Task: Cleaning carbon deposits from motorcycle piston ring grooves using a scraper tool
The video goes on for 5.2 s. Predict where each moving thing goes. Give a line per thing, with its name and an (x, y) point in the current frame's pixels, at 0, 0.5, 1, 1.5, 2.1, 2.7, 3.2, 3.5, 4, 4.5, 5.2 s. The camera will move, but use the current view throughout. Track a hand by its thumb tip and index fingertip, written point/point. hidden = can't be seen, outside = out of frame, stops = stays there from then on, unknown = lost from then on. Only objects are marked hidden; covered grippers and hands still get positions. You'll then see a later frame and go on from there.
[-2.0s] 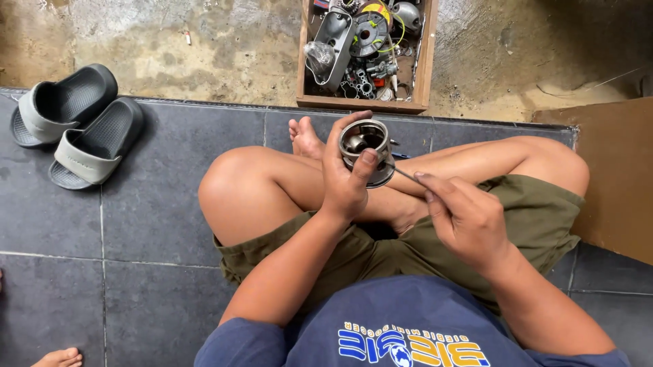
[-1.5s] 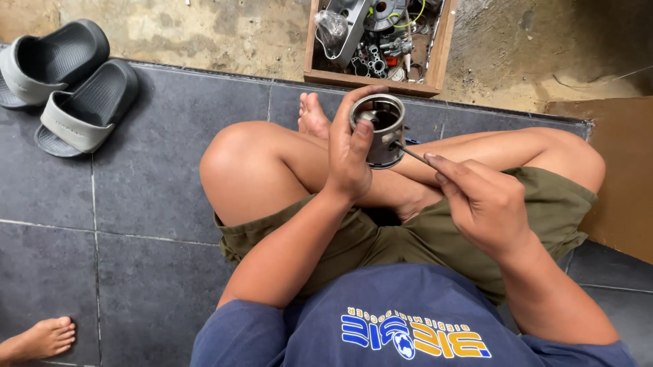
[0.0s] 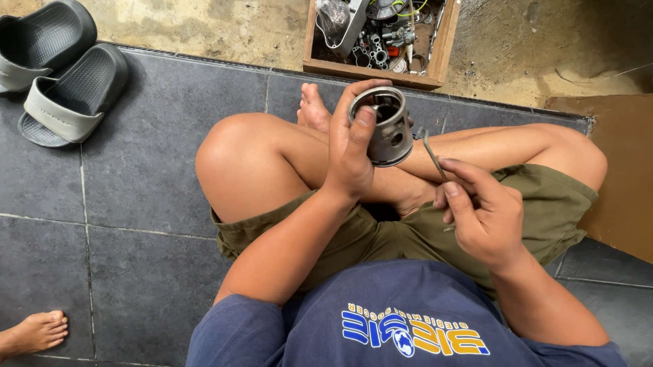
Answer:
metal piston: (383, 125) (382, 134) (377, 135) (378, 132) (381, 121) (407, 149) (396, 127) (405, 135) (406, 140) stops
bent metal scraper hook: (435, 161) (431, 181) (420, 182) (418, 176) (467, 157) (499, 171) (483, 155) (479, 141) (450, 160) (457, 149) (450, 154)
left hand: (365, 111)/(386, 84) (367, 127)/(396, 97) (375, 144)/(386, 95) (388, 146)/(383, 97) (356, 112)/(381, 72) (430, 195)/(405, 106) (431, 150)/(392, 83) (433, 157)/(408, 94) (438, 163)/(412, 99) (441, 165)/(414, 99) (438, 170)/(412, 102)
right hand: (451, 181)/(437, 166) (445, 204)/(450, 189) (436, 201)/(438, 191) (437, 195)/(432, 183) (477, 186)/(480, 165) (496, 199)/(502, 185) (479, 175)/(488, 167) (479, 157)/(484, 147) (458, 169)/(451, 155) (462, 161)/(458, 148) (461, 170)/(459, 158)

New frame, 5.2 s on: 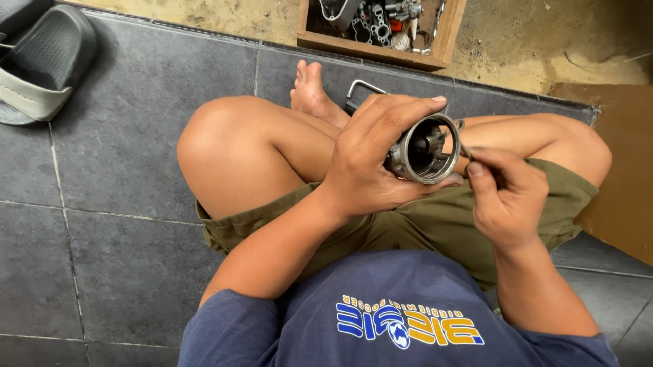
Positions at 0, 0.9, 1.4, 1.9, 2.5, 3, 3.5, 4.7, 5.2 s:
metal piston: (425, 149) (343, 79) (349, 51) (360, 37) (353, 45) (381, 72) (389, 70) (393, 67) (387, 64)
bent metal scraper hook: (464, 149) (495, 60) hidden hidden hidden hidden hidden hidden hidden
gray metal carburetor body: (386, 18) (386, 18) (386, 18) (386, 18) (386, 18) (386, 18) (376, 7) outside outside
orange plastic tool: (396, 25) (396, 25) (396, 25) (396, 25) (396, 25) (396, 25) hidden (364, 30) outside
left hand: (457, 177)/(438, 102) (374, 93)/(331, 25) (379, 64)/(341, 21) (392, 51)/(354, 12) (385, 58)/(350, 20) (415, 100)/(384, 35) (418, 102)/(395, 32) (422, 93)/(397, 32) (413, 87)/(391, 31)
right hand: (474, 167)/(474, 154) (494, 65)/(486, 54) (431, 36)/(431, 36) (458, 12)/(455, 10) (427, 71)/(421, 72) (391, 60)/(385, 51) (373, 62)/(386, 39) (380, 74)/(382, 66) (404, 16)/(401, 8)

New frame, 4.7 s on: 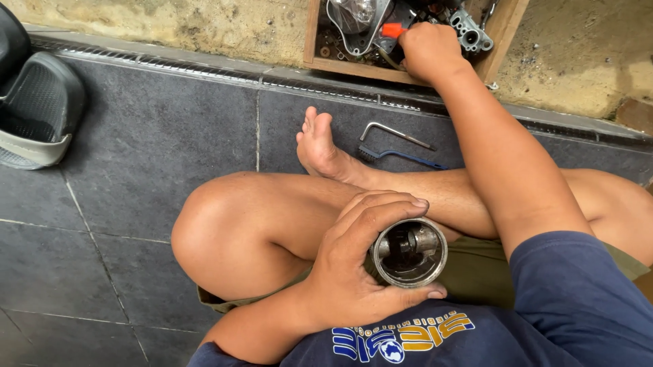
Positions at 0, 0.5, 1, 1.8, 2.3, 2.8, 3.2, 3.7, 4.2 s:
metal piston: (408, 253) (402, 242) stops
gray metal engine cover with plastic bag: (357, 23) (357, 23) (357, 23) (357, 23) (357, 23) (357, 23) (357, 23) (352, 24) (402, 17)
orange plastic tool: (392, 31) (392, 16) stops
left hand: (439, 293)/(419, 207) (429, 276)/(412, 197) (430, 272)/(415, 195) (425, 275)/(408, 198) (425, 271)/(409, 195) (423, 273)/(409, 195) (427, 271)/(409, 197) stops
right hand: (410, 61)/(415, 49) (451, 1)/outside outside (392, 58)/(389, 53) (406, 66)/(399, 63) (409, 29)/(406, 13) (409, 61)/(401, 56) (383, 24)/(392, 16) (422, 12)/(412, 3)

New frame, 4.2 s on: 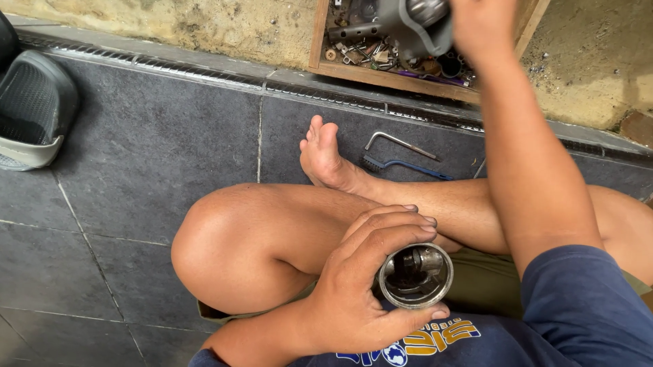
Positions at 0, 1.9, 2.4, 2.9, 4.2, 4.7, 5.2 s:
metal piston: (414, 275) (413, 281) (414, 279) (416, 281) (501, 123) (481, 103) (479, 98)
gray metal engine cover with plastic bag: (420, 22) (436, 28) hidden hidden outside stops
left hand: (442, 309)/(428, 232) (440, 317)/(429, 239) (440, 314)/(429, 237) (440, 317)/(430, 238) (499, 187)/(558, 61) (482, 157)/(527, 53) (474, 147)/(522, 45)
right hand: (437, 11)/(428, 1) outside unknown

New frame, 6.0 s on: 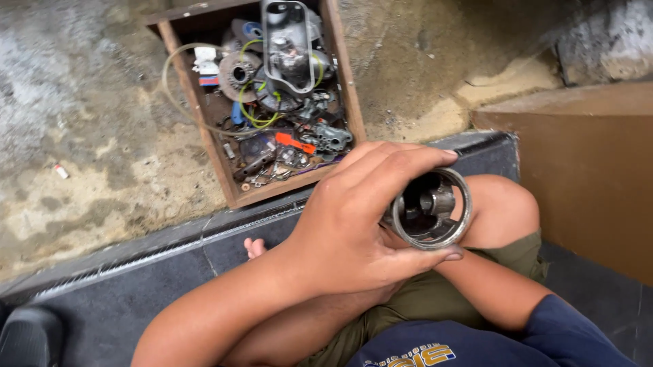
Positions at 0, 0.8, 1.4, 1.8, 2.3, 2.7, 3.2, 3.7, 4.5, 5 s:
metal piston: (428, 207) (457, 194) (450, 192) (433, 186) (433, 183) (432, 182) (429, 177) (434, 181) (427, 181) (426, 182)
blue wire brush: hidden hidden hidden hidden hidden hidden hidden (463, 199) (445, 230) (452, 214)
left hand: (452, 254)/(447, 159) (474, 239)/(478, 152) (471, 238)/(473, 147) (455, 232)/(454, 137) (454, 230)/(454, 137) (456, 228)/(453, 137) (453, 221)/(448, 130) (453, 226)/(449, 142) (453, 223)/(440, 147) (453, 219)/(441, 151)
right hand: (367, 221)/(363, 211) (375, 224)/(372, 213) (380, 217)/(376, 206) (383, 213)/(377, 202) (393, 209)/(386, 197) (414, 184)/(403, 170) (443, 174)/(427, 157) (454, 193)/(438, 183) (433, 230)/(429, 210) (446, 216)/(445, 199)

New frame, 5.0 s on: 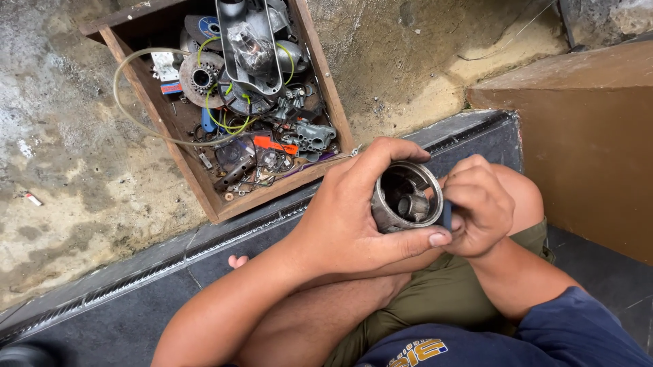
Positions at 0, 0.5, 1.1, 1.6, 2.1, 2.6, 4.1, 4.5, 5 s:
metal piston: (406, 198) (406, 192) (408, 187) (425, 243) (369, 323) (353, 297) stops
blue wire brush: (447, 211) (445, 225) (447, 212) (467, 247) (431, 321) (400, 301) (390, 312) (395, 300) (393, 313)
left hand: (438, 240)/(421, 160) (438, 229)/(419, 156) (438, 217)/(421, 151) (456, 253)/(437, 203) (381, 353)/(350, 275) (377, 321)/(342, 259) (371, 306)/(353, 253) (373, 306)/(354, 257) (374, 310)/(355, 260)
right hand: (437, 221)/(438, 197) (421, 215)/(429, 201) (432, 207)/(439, 199) (451, 253)/(462, 237) (416, 347)/(425, 315) (390, 320)/(398, 295) (380, 328)/(389, 307) (387, 317)/(396, 295) (382, 331)/(396, 310)

